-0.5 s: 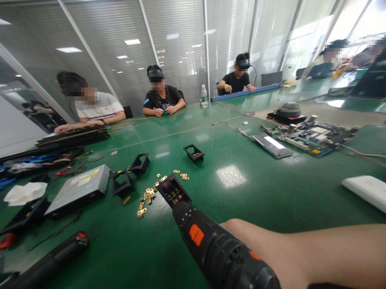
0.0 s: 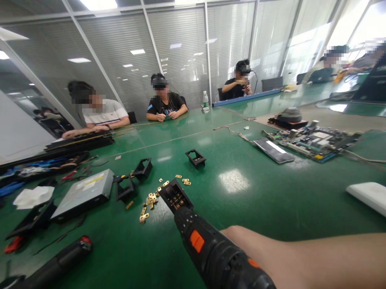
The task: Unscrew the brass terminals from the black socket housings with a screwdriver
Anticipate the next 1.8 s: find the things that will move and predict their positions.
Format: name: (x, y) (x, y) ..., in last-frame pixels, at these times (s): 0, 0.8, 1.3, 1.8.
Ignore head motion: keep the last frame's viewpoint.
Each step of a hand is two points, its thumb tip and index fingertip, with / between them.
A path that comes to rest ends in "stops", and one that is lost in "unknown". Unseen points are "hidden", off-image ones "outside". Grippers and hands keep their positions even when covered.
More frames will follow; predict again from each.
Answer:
black and orange cordless screwdriver: (216, 254) (208, 243) (208, 242) (207, 247)
right hand: outside (210, 285)/(219, 269) outside/(220, 270) outside/(220, 274)

